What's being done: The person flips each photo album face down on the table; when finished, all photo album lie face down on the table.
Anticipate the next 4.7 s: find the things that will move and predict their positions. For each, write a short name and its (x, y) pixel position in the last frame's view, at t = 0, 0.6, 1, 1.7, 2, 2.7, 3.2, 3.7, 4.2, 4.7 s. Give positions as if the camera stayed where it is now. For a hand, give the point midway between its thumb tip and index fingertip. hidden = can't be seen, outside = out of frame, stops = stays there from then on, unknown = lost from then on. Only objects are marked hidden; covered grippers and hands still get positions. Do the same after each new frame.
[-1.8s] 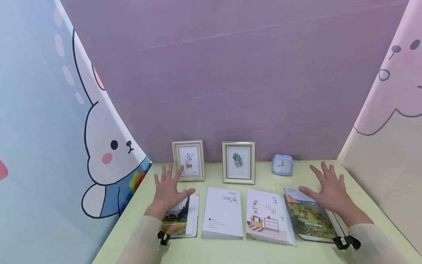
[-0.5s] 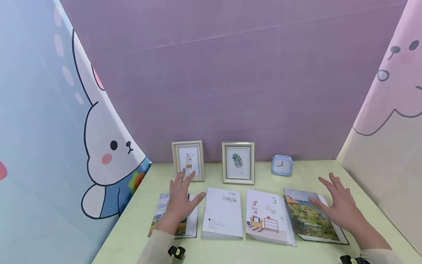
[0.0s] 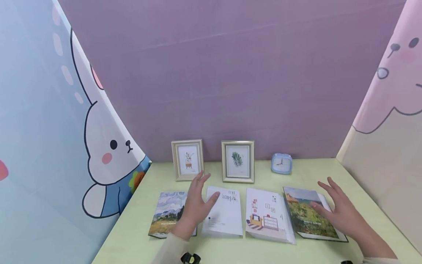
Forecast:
left hand: (213, 184) (248, 195) (268, 200) (282, 210) (285, 211) (288, 212) (292, 214) (294, 216) stops
right hand: (314, 194) (316, 201) (316, 203) (315, 207) (315, 209) (315, 215) (316, 221) stops

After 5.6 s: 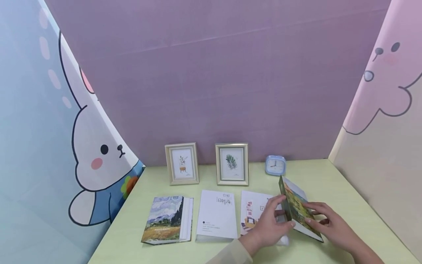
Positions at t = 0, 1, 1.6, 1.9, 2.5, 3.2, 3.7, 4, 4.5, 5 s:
green photo album with coastal painting cover: (299, 210) (297, 207) (298, 206) (301, 206) (307, 208) (310, 209) (311, 210) (313, 211) (315, 212) (315, 214)
left hand: (290, 209) (294, 210) (293, 211) (297, 212) (301, 218) (304, 223) (305, 226) (308, 230) (310, 232) (312, 236)
right hand: (304, 212) (303, 208) (307, 206) (311, 204) (318, 201) (322, 202) (324, 203) (327, 202) (328, 203) (328, 205)

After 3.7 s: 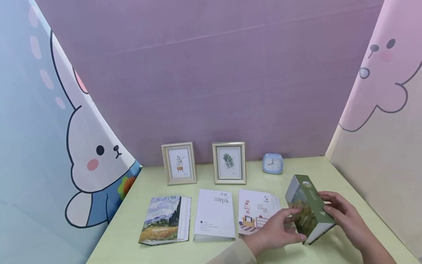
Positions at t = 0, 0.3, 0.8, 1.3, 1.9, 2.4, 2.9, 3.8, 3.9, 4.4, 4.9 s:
green photo album with coastal painting cover: (309, 208) (310, 209) (312, 210) (312, 212) (313, 213) (313, 215) stops
left hand: (302, 224) (305, 227) (307, 230) (309, 233) (309, 237) stops
right hand: (321, 200) (324, 199) (325, 201) (325, 203) (326, 205) (327, 209) (327, 210) (327, 213) (327, 213) (327, 207) (318, 200)

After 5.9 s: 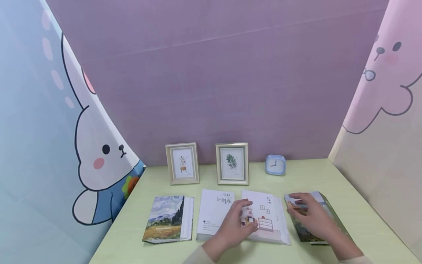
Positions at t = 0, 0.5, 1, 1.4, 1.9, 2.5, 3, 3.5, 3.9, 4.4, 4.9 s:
pale pink photo album with room illustration: (263, 216) (263, 216) (263, 216) (263, 216) (263, 216) (264, 216) (263, 216) (260, 213) (256, 211) (253, 210) (252, 208)
left hand: (255, 213) (249, 216) (247, 219) (246, 219) (246, 223) (245, 222) (245, 220) (245, 215) stops
right hand: (286, 203) (274, 208) (264, 217) (263, 221) (265, 224) (264, 224) (264, 223) (261, 220) (258, 219) (257, 216) (257, 214)

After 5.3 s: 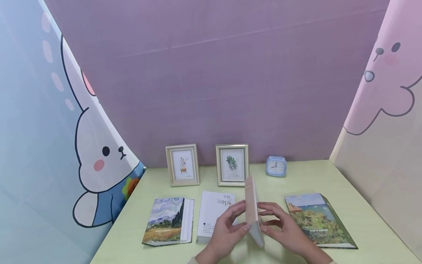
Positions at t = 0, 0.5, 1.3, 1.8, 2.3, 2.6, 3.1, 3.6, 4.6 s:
pale pink photo album with room illustration: (253, 210) (254, 209) (260, 210) (265, 210) (270, 212) (272, 213) (272, 214) (272, 216) (270, 218)
left hand: (246, 216) (247, 216) (252, 220) (258, 222) (261, 223) (264, 225) (265, 227) (265, 228) (263, 230)
right hand: (259, 215) (261, 213) (267, 208) (275, 202) (280, 204) (282, 205) (285, 207) (284, 211) (284, 216)

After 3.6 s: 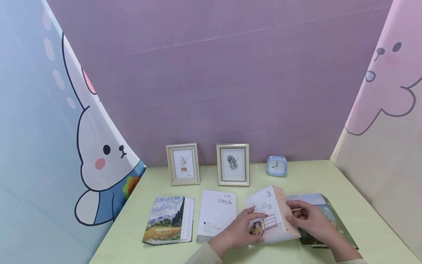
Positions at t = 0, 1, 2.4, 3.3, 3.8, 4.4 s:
left hand: (265, 228) (263, 230) (262, 231) (262, 230) (255, 221) (233, 209)
right hand: (285, 211) (284, 216) (281, 221) (281, 220) (279, 214) (262, 209)

